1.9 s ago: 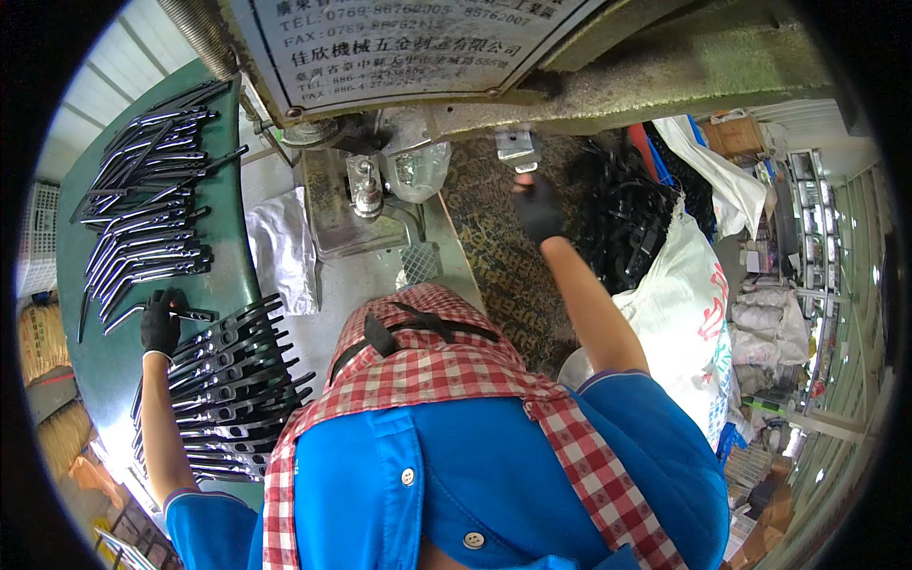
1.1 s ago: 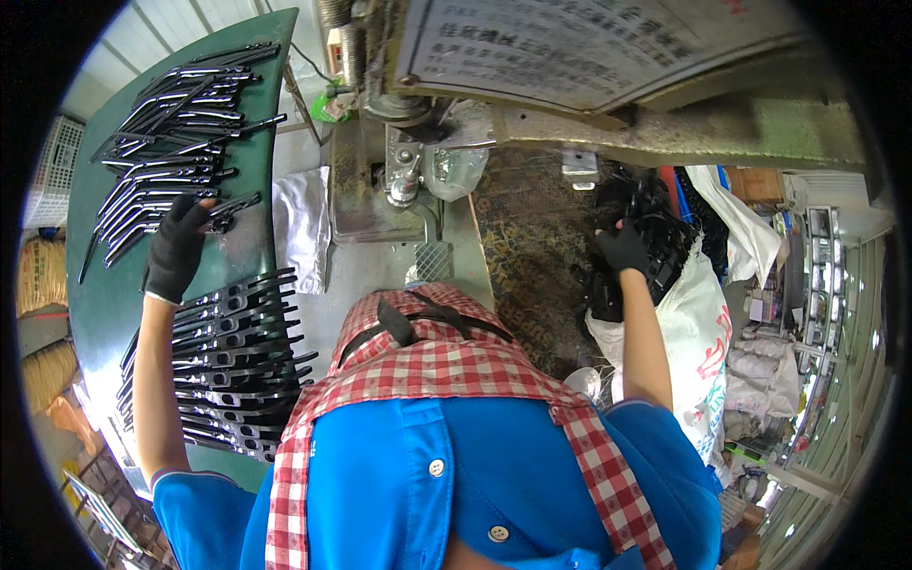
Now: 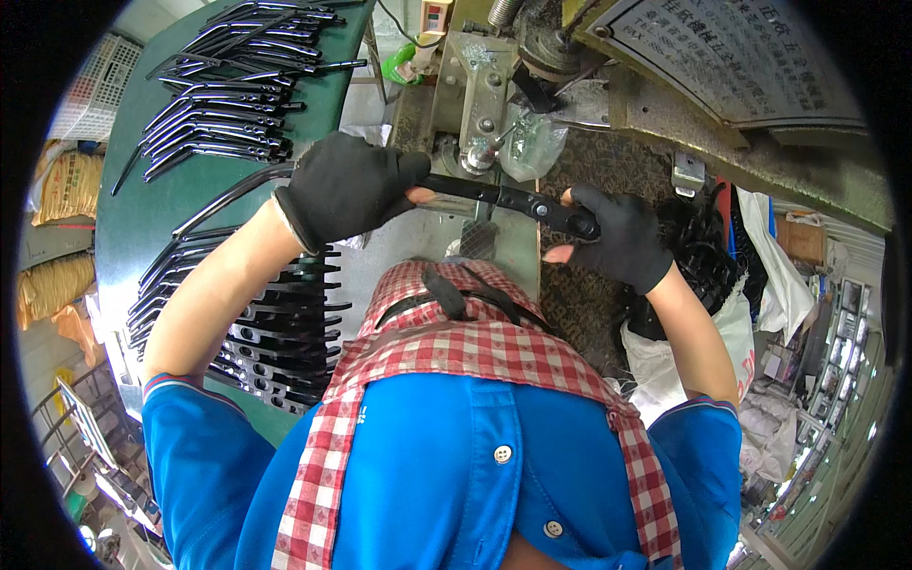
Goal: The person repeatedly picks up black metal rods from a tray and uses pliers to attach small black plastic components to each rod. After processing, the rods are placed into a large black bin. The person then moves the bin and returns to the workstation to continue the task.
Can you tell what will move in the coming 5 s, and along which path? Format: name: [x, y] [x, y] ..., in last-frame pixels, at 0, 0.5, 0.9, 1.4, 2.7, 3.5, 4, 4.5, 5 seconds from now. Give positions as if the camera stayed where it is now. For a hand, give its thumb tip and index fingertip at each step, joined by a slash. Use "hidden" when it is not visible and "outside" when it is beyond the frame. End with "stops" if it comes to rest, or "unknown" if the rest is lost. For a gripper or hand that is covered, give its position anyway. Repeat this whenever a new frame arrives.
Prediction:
bent black metal rod: [349, 174] [351, 173] [362, 106] [342, 80] [341, 103] [176, 247] stops
black plastic end piece: [566, 219] [559, 211] [568, 148] [565, 142] [563, 153] [306, 223] [306, 223] hidden hidden
left hand: [425, 200]/[400, 178] [433, 197]/[411, 175] [439, 126]/[419, 104] [448, 114]/[436, 92] [432, 128]/[439, 98] [208, 274]/[207, 261] [229, 279]/[211, 268] [265, 407]/[249, 403] [395, 465]/[395, 459]
right hand: [559, 240]/[572, 215] [554, 230]/[563, 211] [559, 173]/[559, 143] [561, 172]/[563, 139] [518, 156]/[524, 149] [534, 122]/[536, 119] [538, 114]/[542, 113] [344, 320]/[343, 309] [304, 455]/[301, 451]

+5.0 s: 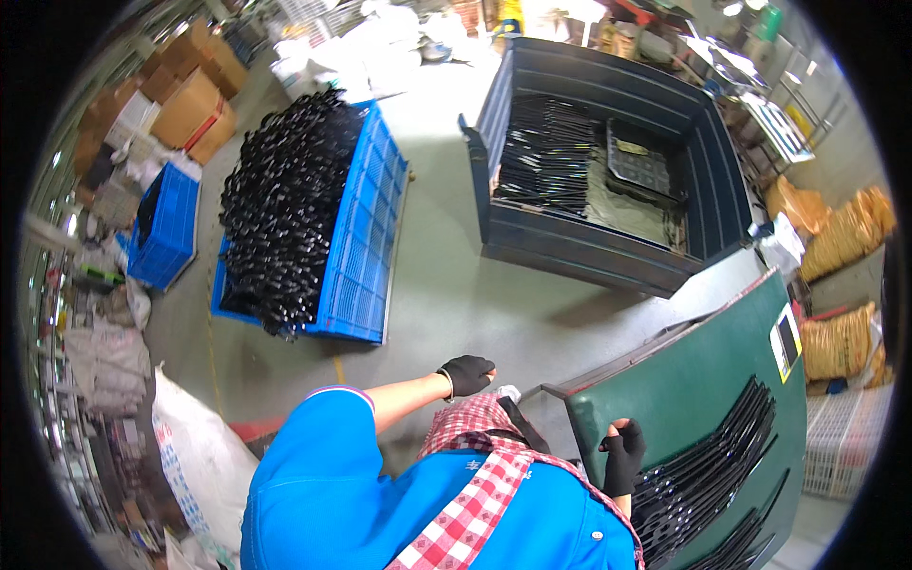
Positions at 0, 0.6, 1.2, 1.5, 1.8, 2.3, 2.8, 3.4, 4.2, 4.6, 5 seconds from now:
dark gray plastic tray: [643, 161] [643, 161] [643, 161] [643, 161] [643, 161] [643, 161] [645, 173] [646, 171] [661, 148] [607, 97] [514, 39]
left hand: [490, 378]/[491, 375] [490, 404]/[492, 399] [485, 317]/[486, 316] [491, 248]/[488, 248] [523, 262]/[522, 263] [552, 210]/[547, 214] [519, 266]/[507, 271] [539, 264]/[531, 272] [513, 157]/[518, 159] [462, 143]/[468, 147] [399, 85]/[410, 88]
right hand: [611, 429]/[615, 428] [595, 433]/[598, 431] [640, 405]/[638, 412] [646, 404]/[642, 414] [668, 376]/[664, 383] [660, 243]/[660, 245] [629, 214]/[626, 221] [642, 214]/[642, 217] [674, 231]/[671, 231] [621, 175]/[620, 175] [534, 91]/[534, 94]

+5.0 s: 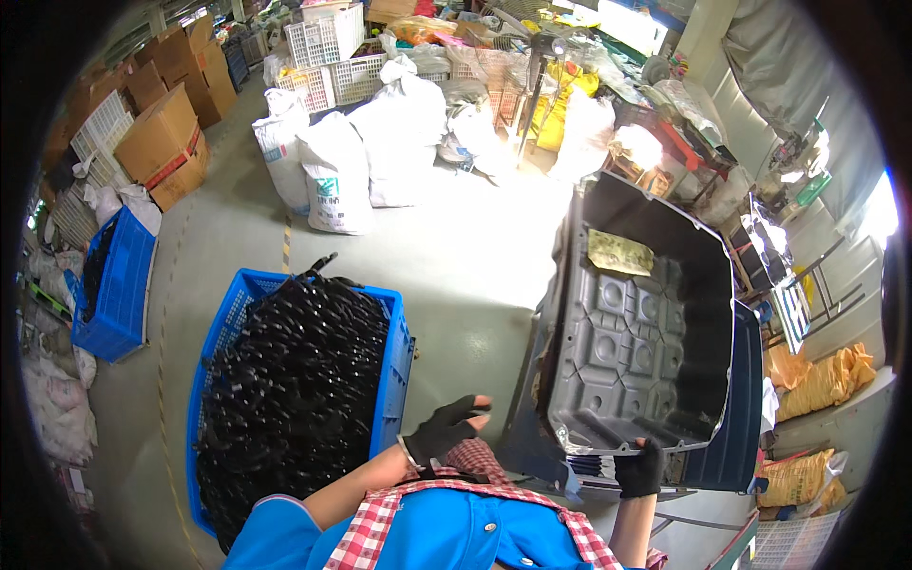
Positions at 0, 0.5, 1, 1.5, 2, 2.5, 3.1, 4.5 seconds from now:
dark gray plastic tray: [637, 321] [526, 209] [446, 153] [428, 95] [444, 76] [444, 76] hidden hidden
left hand: [483, 421]/[488, 403] [465, 278]/[472, 277] [398, 222]/[401, 230] [380, 207]/[379, 214] [407, 198]/[409, 206] [481, 254]/[484, 261] [510, 297]/[510, 307] outside
right hand: [639, 440]/[637, 440] [581, 280]/[580, 279] [482, 174]/[473, 177] [440, 108]/[437, 110] [422, 138]/[421, 143] [410, 179]/[413, 178] [419, 302]/[417, 311] outside

